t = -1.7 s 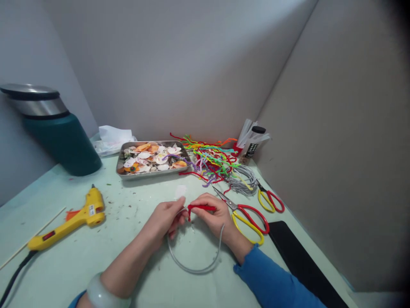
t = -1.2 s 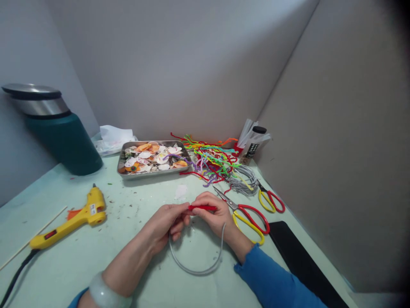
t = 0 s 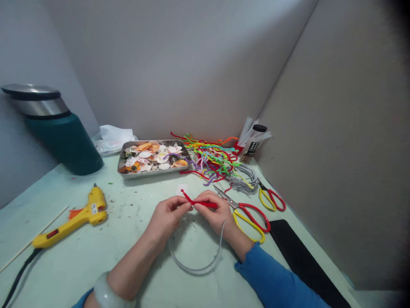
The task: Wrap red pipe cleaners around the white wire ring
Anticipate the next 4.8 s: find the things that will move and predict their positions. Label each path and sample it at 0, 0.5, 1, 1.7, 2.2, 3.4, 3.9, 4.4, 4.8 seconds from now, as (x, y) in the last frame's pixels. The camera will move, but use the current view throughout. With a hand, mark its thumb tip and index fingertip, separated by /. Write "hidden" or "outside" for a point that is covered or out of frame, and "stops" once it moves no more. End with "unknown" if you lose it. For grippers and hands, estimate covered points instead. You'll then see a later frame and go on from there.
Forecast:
white wire ring: (193, 271) (193, 272) (194, 273) (195, 274) (182, 260) (183, 250) (183, 250) (188, 259) (194, 260)
red pipe cleaner: (201, 204) (201, 203) (201, 203) (201, 203) (197, 202) (191, 202) (193, 201) (194, 199) (193, 196)
left hand: (194, 202)/(193, 207) (194, 203)/(192, 205) (193, 200)/(190, 207) (193, 205)/(192, 207) (193, 206)/(190, 211) (190, 202)/(184, 210) (192, 203)/(185, 209) (192, 200)/(185, 206) (189, 198)/(185, 202)
right hand: (196, 205)/(195, 204) (196, 205)/(196, 204) (195, 205)/(195, 205) (196, 204)/(197, 204) (195, 207)/(194, 205) (201, 196)/(198, 196) (207, 193)/(197, 191) (210, 190)/(198, 192) (209, 190)/(200, 190)

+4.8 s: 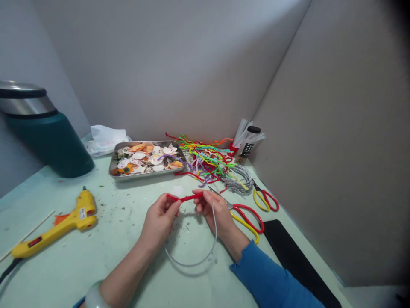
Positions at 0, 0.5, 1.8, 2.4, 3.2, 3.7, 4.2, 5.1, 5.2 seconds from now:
white wire ring: (188, 264) (184, 266) (186, 266) (189, 276) (193, 271) (193, 270) (192, 278) (198, 272) (198, 272)
red pipe cleaner: (188, 198) (188, 199) (187, 199) (194, 203) stops
left hand: (184, 200)/(179, 205) (185, 202)/(180, 207) (183, 201)/(178, 206) (189, 206)/(185, 210) (185, 204)/(185, 210) (186, 203)/(182, 213) (186, 206)/(184, 213) (186, 204)/(186, 211) (187, 205)/(187, 210)
right hand: (204, 192)/(195, 191) (202, 192)/(194, 191) (202, 195)/(200, 194) (189, 206)/(189, 203) (190, 207)/(189, 204) (190, 208)/(187, 206) (190, 208)/(187, 206) (193, 206)/(191, 203) (193, 207)/(190, 204)

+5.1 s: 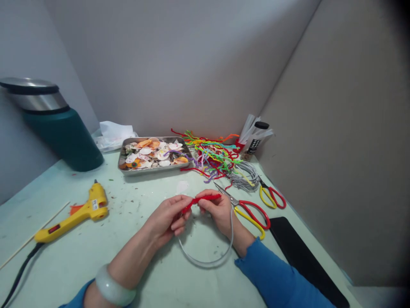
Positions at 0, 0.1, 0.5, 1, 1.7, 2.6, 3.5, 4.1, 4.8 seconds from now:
white wire ring: (204, 264) (204, 264) (199, 264) (203, 264) (201, 266) (186, 255) (189, 263) (176, 220) (129, 220)
red pipe cleaner: (202, 198) (203, 199) (203, 199) (203, 199) (204, 198) (196, 190) (200, 195) (192, 196) (198, 195)
left hand: (192, 198)/(192, 206) (194, 199)/(193, 205) (197, 200)/(195, 203) (195, 201)/(194, 206) (196, 200)/(195, 205) (191, 196)/(190, 202) (195, 202)/(195, 208) (192, 196)/(187, 206) (194, 208)/(198, 216)
right hand: (199, 201)/(197, 198) (199, 202)/(196, 199) (197, 201)/(195, 199) (198, 202)/(196, 200) (198, 201)/(197, 199) (195, 201)/(195, 201) (199, 198)/(198, 201) (194, 206)/(194, 208) (198, 204)/(196, 207)

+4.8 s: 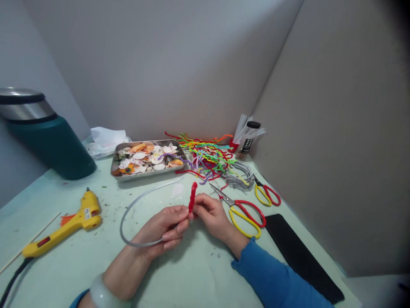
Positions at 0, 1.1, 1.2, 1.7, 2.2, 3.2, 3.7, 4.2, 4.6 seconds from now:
white wire ring: (122, 228) (200, 272) (201, 269) (201, 262) (199, 263) (201, 263) (200, 262) (198, 265) (194, 274)
left hand: (188, 211)/(192, 218) (185, 197)/(186, 205) (182, 195)/(187, 204) (188, 200)/(186, 203) (185, 198)/(184, 205) (188, 202)/(186, 209) (190, 201)/(190, 209) (191, 204)/(191, 207) (189, 205)/(191, 207)
right hand: (193, 206)/(191, 210) (194, 203)/(192, 202) (194, 203)/(192, 201) (194, 202)/(192, 200) (193, 202)/(193, 200) (194, 203)/(193, 200) (194, 202)/(193, 200) (194, 202)/(193, 200) (193, 203)/(192, 203)

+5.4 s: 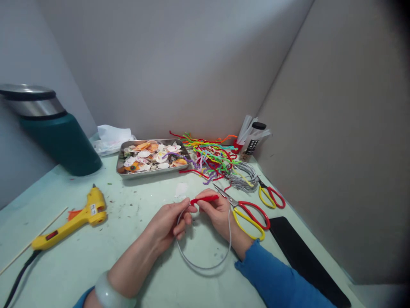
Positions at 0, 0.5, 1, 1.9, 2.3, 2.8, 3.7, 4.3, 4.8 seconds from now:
white wire ring: (203, 268) (202, 262) (203, 260) (205, 269) (204, 270) (202, 268) (190, 257) (172, 211) (182, 217)
red pipe cleaner: (204, 198) (203, 199) (204, 199) (204, 197) (204, 197) (204, 198) (202, 198) (195, 195) (198, 193)
left hand: (191, 198)/(197, 210) (192, 201)/(191, 207) (191, 201)/(192, 203) (195, 202)/(194, 203) (196, 204)/(192, 204) (191, 205)/(192, 206) stops
right hand: (199, 202)/(197, 201) (198, 203)/(196, 201) (200, 200)/(198, 199) (200, 199)/(200, 199) (200, 200)/(200, 201) (199, 199)/(199, 202) (197, 201)/(197, 202) (196, 206)/(202, 180) (196, 206)/(203, 182)

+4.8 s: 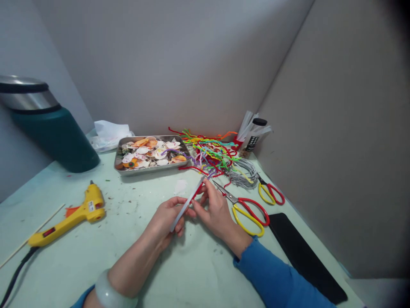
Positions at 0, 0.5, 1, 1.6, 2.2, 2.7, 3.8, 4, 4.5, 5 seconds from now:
white wire ring: (181, 214) (185, 216) (184, 211) (175, 212) (196, 225) (223, 250) (197, 236) (186, 216) (161, 203) (159, 196)
left hand: (192, 203)/(191, 203) (193, 201)/(189, 207) (193, 203)/(190, 208) (198, 207)/(195, 210) (194, 207)/(194, 215) (195, 201)/(201, 211) (199, 203)/(197, 217) (200, 205)/(201, 213) stops
right hand: (196, 202)/(202, 178) (194, 205)/(202, 178) (194, 203)/(201, 179) (200, 193)/(201, 186) (201, 194)/(200, 201) (204, 190)/(200, 194) (202, 193)/(199, 197) stops

